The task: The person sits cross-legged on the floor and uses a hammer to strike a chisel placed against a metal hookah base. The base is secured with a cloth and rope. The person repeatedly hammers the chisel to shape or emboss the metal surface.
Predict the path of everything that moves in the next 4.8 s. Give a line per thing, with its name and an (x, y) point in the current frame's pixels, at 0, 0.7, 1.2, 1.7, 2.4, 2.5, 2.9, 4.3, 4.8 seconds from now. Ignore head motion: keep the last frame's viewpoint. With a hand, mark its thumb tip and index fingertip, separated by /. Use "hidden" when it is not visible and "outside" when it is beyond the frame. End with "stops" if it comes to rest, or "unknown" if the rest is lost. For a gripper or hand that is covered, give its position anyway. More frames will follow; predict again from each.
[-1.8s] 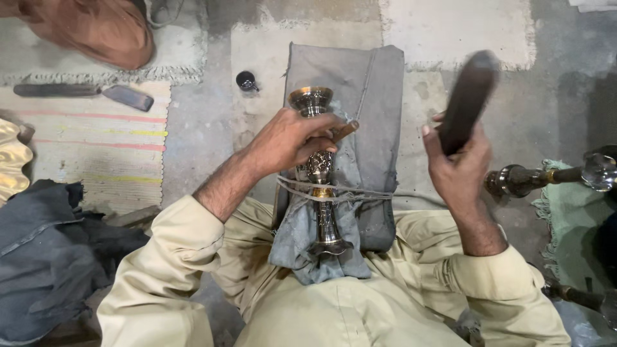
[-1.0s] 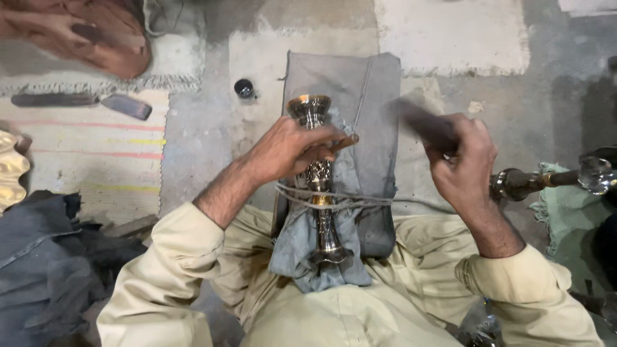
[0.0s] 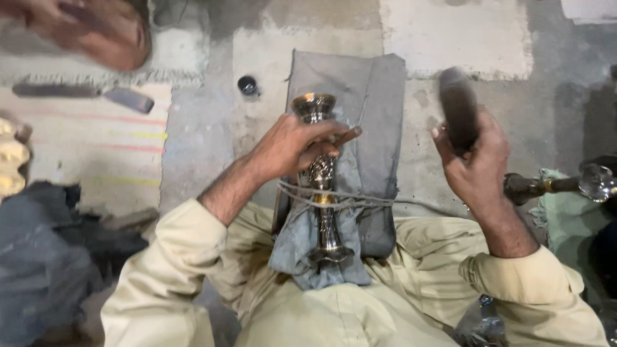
dark wooden bar mallet: (461, 118) (419, 131) (394, 220) (388, 228) (387, 228) (389, 227) (386, 220) (376, 218) (385, 202)
small brown chisel: (343, 139) (291, 105) (314, 179) (343, 276) (334, 241) (333, 244) (255, 148) (251, 124) (250, 109)
left hand: (334, 150)/(348, 128) (309, 114)/(310, 96) (357, 305)/(359, 319) (338, 280)/(345, 261) (334, 248)/(336, 231) (336, 237)/(333, 210) (268, 148)/(272, 139) (254, 132)/(255, 113) (264, 126)/(260, 99)
right hand: (441, 138)/(444, 121) (414, 149)/(425, 127) (378, 207)/(378, 199) (369, 207)/(380, 197) (367, 210)/(379, 198) (369, 209)/(380, 197) (369, 206)/(379, 194) (356, 205)/(369, 194) (374, 197)/(372, 187)

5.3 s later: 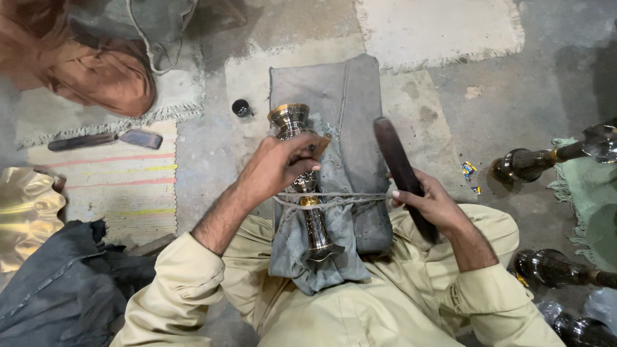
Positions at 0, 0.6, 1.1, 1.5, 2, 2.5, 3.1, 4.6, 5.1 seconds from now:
dark wooden bar mallet: (405, 179) (402, 135) (401, 144) (410, 120) (401, 146) (389, 121) (391, 133) (395, 128) (388, 145)
small brown chisel: (318, 151) (321, 152) (321, 152) (319, 152) (318, 152) (311, 146) (307, 145) (299, 144) (294, 143)
left hand: (316, 167)/(318, 140) (321, 167)/(319, 147) (317, 169)/(318, 147) (319, 167)/(320, 143) (312, 168)/(318, 144) (311, 162)/(309, 139) (306, 161)/(307, 137) (296, 158)/(303, 132) (288, 156)/(298, 135)
right hand: (395, 193)/(392, 179) (402, 148)/(398, 125) (400, 151)/(400, 134) (401, 147)/(404, 134) (402, 155)/(401, 136) (397, 140)/(395, 126) (390, 139)/(398, 128) (390, 142)/(390, 129) (393, 158)/(392, 137)

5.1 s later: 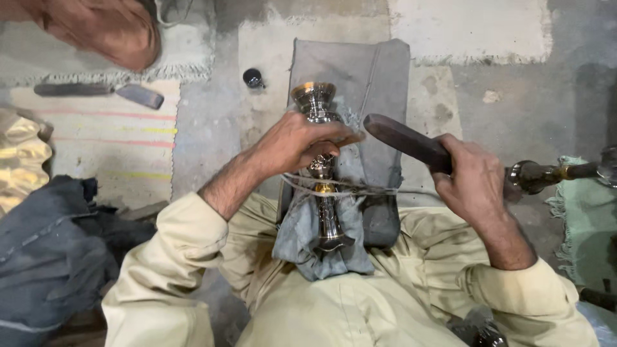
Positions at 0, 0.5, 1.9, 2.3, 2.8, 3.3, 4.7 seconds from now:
dark wooden bar mallet: (431, 152) (417, 172) (425, 73) (409, 45) (406, 56) (424, 68) (408, 100)
small brown chisel: (345, 141) (307, 132) (311, 139) (314, 137) (312, 135) (316, 128) (284, 119)
left hand: (336, 152)/(351, 133) (322, 138)/(312, 120) (323, 140)/(311, 126) (324, 139)/(315, 120) (325, 135)/(317, 115) (323, 137)/(313, 118) (295, 128)/(286, 110)
right hand: (433, 165)/(437, 144) (402, 185)/(399, 167) (414, 80)/(404, 66) (414, 71)/(413, 56) (410, 69)/(408, 57) (413, 72)/(407, 54) (408, 125)/(410, 108)

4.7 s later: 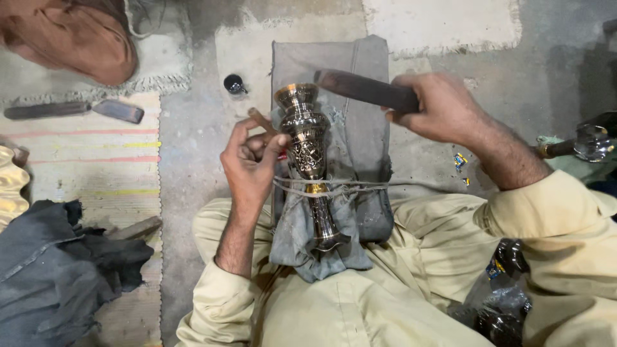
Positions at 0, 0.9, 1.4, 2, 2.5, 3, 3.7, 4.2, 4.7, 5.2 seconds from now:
dark wooden bar mallet: (390, 95) (409, 86) (396, 92) (416, 101) (407, 90) (429, 105) (397, 93) (416, 66) (411, 110) (400, 123)
small brown chisel: (267, 126) (301, 139) (318, 133) (320, 135) (323, 129) (318, 136) (323, 141) (325, 141) (324, 142) (291, 128)
left hand: (279, 134)/(267, 117) (315, 143)/(306, 126) (323, 148)/(315, 122) (326, 146)/(318, 128) (326, 147)/(318, 123) (324, 148)/(317, 125) (325, 157)/(317, 133) (329, 157)/(320, 134) (325, 154)/(321, 130) (303, 138)/(297, 119)
right hand: (393, 120)/(393, 103) (410, 88)/(401, 72) (394, 101)/(399, 86) (418, 104)/(409, 91) (408, 102)/(409, 87) (424, 112)/(415, 98) (403, 110)/(405, 100) (400, 108)/(409, 97) (408, 115)/(406, 102) (406, 143)/(406, 131)

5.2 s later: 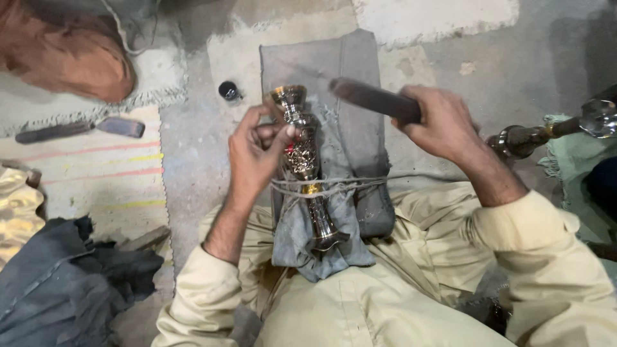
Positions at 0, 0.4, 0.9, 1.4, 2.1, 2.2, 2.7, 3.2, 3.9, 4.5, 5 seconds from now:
dark wooden bar mallet: (393, 104) (391, 166) (407, 143) (401, 146) (406, 146) (424, 146) (453, 134) (391, 153) (409, 132) (413, 131) (425, 125)
small brown chisel: (278, 117) (331, 136) (334, 143) (335, 142) (335, 144) (336, 143) (334, 136) (340, 131) stops
left hand: (291, 127)/(284, 107) (323, 154)/(330, 131) (325, 158)/(337, 133) (322, 155)/(334, 135) (322, 151)/(339, 136) (321, 154)/(339, 136) (323, 151)/(334, 126) (332, 151)/(338, 126) (332, 152)/(336, 126) (335, 151)/(339, 125) (334, 150)/(342, 124)
right hand: (401, 124)/(401, 111) (377, 182)/(377, 168) (407, 159)/(410, 136) (407, 155)/(413, 138) (410, 157)/(420, 140) (411, 161)/(416, 142) (412, 154)/(422, 142) (385, 175)/(396, 161) (396, 156)/(405, 138) (395, 151)/(407, 139) (400, 152)/(412, 138)

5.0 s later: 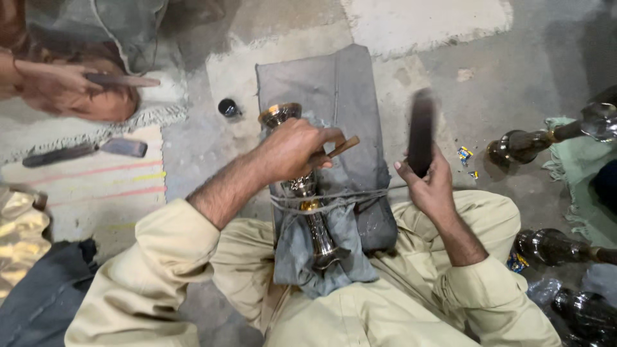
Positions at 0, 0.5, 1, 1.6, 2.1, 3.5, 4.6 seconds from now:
dark wooden bar mallet: (420, 140) (396, 171) (375, 201) (376, 207) (389, 209) (422, 167) (404, 149)
small brown chisel: (340, 148) (330, 139) (283, 161) (220, 191) (295, 177) (333, 175) (314, 168)
left hand: (331, 168)/(338, 143) (327, 157)/(332, 129) (388, 332)/(419, 323) (243, 212)/(229, 182) (306, 192)/(298, 162) (330, 187)/(331, 168) (311, 179)/(311, 159)
right hand: (398, 167)/(408, 153) (400, 188)/(404, 167) (356, 206)/(360, 199) (357, 212)/(361, 204) (376, 218)/(370, 203) (424, 181)/(421, 158) (416, 160)/(408, 139)

